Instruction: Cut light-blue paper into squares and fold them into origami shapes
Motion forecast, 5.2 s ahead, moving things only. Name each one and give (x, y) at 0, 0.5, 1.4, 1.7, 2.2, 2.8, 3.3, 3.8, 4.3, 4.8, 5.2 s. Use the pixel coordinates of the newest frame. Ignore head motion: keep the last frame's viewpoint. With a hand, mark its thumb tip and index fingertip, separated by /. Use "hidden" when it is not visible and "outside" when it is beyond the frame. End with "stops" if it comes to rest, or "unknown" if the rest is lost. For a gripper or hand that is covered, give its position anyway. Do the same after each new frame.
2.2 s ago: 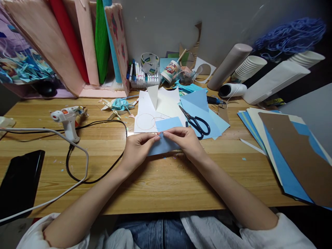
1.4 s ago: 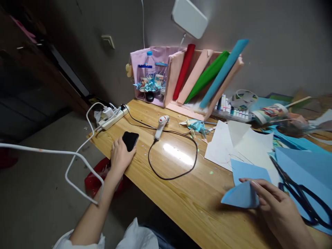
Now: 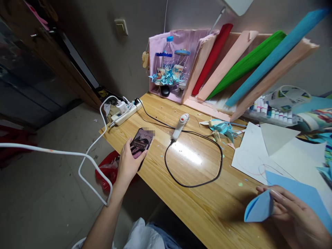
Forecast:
folded light-blue paper triangle: (259, 207) (262, 210) (280, 219) (305, 213) (300, 213) (307, 219) (289, 184) (299, 198) (300, 197) (321, 216) (314, 211)
left hand: (145, 150)/(133, 137) (147, 150)/(133, 135) (164, 146)/(153, 130) (317, 217)/(297, 206) (309, 204)/(282, 204) (311, 203)/(292, 211) (286, 170)/(265, 176) (293, 181)/(274, 190) (286, 180)/(275, 190) (314, 203)/(298, 207) (303, 198)/(291, 202)
right hand: (265, 190)/(262, 191) (269, 192)/(267, 195) (296, 202)/(288, 204) (325, 207)/(313, 204) (312, 199)/(301, 199) (318, 207)/(312, 206) outside (320, 205)/(303, 200) outside/(311, 195) (326, 204)/(313, 200) (315, 206)/(304, 199)

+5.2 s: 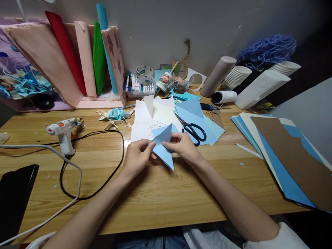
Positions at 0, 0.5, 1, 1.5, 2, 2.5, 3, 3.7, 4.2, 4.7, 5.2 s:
folded light-blue paper triangle: (164, 146) (159, 142) (161, 148) (161, 151) (160, 152) (161, 153) (161, 153) (160, 140) (159, 142) stops
left hand: (156, 143)/(158, 148) (154, 140)/(154, 145) (155, 144)/(152, 153) (155, 145)/(152, 154) (156, 146)/(152, 155) (157, 147)/(152, 156) (157, 147)/(152, 155) (157, 143)/(155, 149) (160, 146)/(159, 152) (159, 144)/(158, 148) (159, 143)/(158, 148)
right hand: (162, 143)/(162, 141) (167, 138)/(165, 135) (164, 144)/(164, 144) (165, 144)/(164, 143) (164, 141)/(166, 143) (166, 135)/(165, 140) (169, 131)/(167, 138) (164, 136)/(164, 142) (163, 139)/(163, 145) (165, 137)/(163, 139) (164, 138)/(164, 139)

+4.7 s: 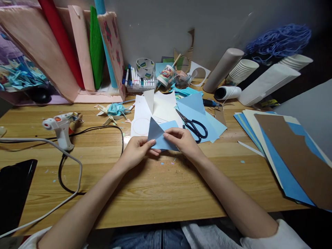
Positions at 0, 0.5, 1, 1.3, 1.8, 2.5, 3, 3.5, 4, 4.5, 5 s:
folded light-blue paper triangle: (158, 137) (157, 136) (156, 135) (155, 134) (157, 136) (153, 133) (156, 135) (153, 133) (150, 130) (165, 156) (153, 136)
left hand: (159, 140)/(158, 145) (159, 140)/(158, 145) (158, 139)/(157, 143) (156, 138)/(155, 142) (159, 140)/(158, 146) (155, 137)/(154, 143) (159, 141)/(158, 146) (156, 137)/(154, 142) (152, 133)/(150, 139) (163, 155)/(159, 162) (145, 131)/(144, 133)
right hand: (165, 134)/(163, 136) (164, 135)/(164, 136) (164, 135)/(161, 139) (164, 134)/(167, 139) (163, 140)/(168, 140) (164, 141)/(171, 140) (161, 142)/(160, 142) (162, 141)/(164, 145) (165, 140)/(170, 143) (168, 134)/(168, 132) (169, 139)/(168, 138)

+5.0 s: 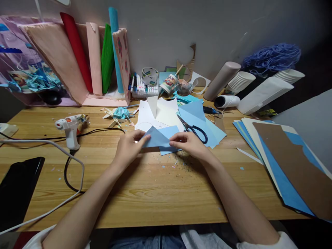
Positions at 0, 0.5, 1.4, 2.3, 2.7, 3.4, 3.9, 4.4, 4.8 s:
folded light-blue paper triangle: (156, 139) (147, 132) (132, 124) (125, 120) (124, 120) (125, 120) (128, 122) (128, 122) (135, 124)
black scissors: (191, 129) (191, 129) (171, 138) (160, 152) (159, 152) (158, 153) stops
left hand: (149, 134)/(148, 136) (163, 143)/(160, 145) (152, 134)/(148, 136) (146, 129)/(144, 131) (146, 129)/(144, 130) (144, 128)/(142, 131) (147, 131)/(146, 133) (146, 130)/(145, 132) (150, 132)/(148, 135)
right hand: (171, 143)/(169, 142) (163, 142)/(163, 145) (175, 136)/(166, 143) (170, 154)/(155, 163) (169, 153)/(155, 164) (160, 157)/(155, 164) (166, 156)/(154, 165) (158, 159)/(156, 165) (164, 156)/(152, 166)

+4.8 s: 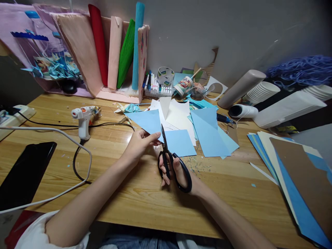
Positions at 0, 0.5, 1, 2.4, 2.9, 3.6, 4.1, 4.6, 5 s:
folded light-blue paper triangle: (148, 122) (148, 123) (145, 127) (149, 129) (149, 129) (153, 135) (152, 136) (156, 139) (156, 139)
left hand: (163, 133)/(159, 135) (164, 134)/(161, 137) (157, 129)/(154, 129) (161, 132)/(158, 129) (160, 132)/(159, 128) (160, 131)/(157, 126) (160, 130)/(158, 125) (163, 135)/(162, 129) (163, 135)/(162, 129)
right hand: (176, 160)/(160, 167) (169, 160)/(160, 165) (173, 165)/(158, 169) (174, 163)/(160, 167) (167, 163)/(161, 166) (173, 163)/(159, 166) (166, 162)/(161, 166) (172, 160)/(161, 164) (170, 161)/(162, 165)

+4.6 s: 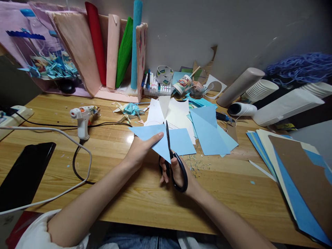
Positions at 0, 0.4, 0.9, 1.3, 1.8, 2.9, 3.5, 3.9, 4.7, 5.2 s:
folded light-blue paper triangle: (155, 138) (155, 138) (162, 144) (160, 137) (154, 131) (149, 127) (149, 127) (149, 127) (148, 128) (149, 132)
black scissors: (171, 154) (171, 154) (184, 141) (182, 143) (175, 148) (171, 155) stops
left hand: (162, 134)/(162, 128) (162, 134)/(162, 128) (170, 143)/(169, 134) (170, 144)/(167, 144) (164, 139)/(159, 141) (161, 138)/(155, 134) (161, 139)/(155, 137) (161, 139)/(155, 137) (159, 134)/(155, 135) (159, 136)/(157, 139)
right hand: (172, 159)/(161, 163) (170, 160)/(162, 164) (177, 141)/(174, 148) (172, 145)/(174, 148) (187, 144)/(165, 160) (179, 158)/(167, 169) (183, 159)/(166, 170) (181, 159)/(168, 170) (171, 158)/(166, 168) (179, 156)/(164, 169)

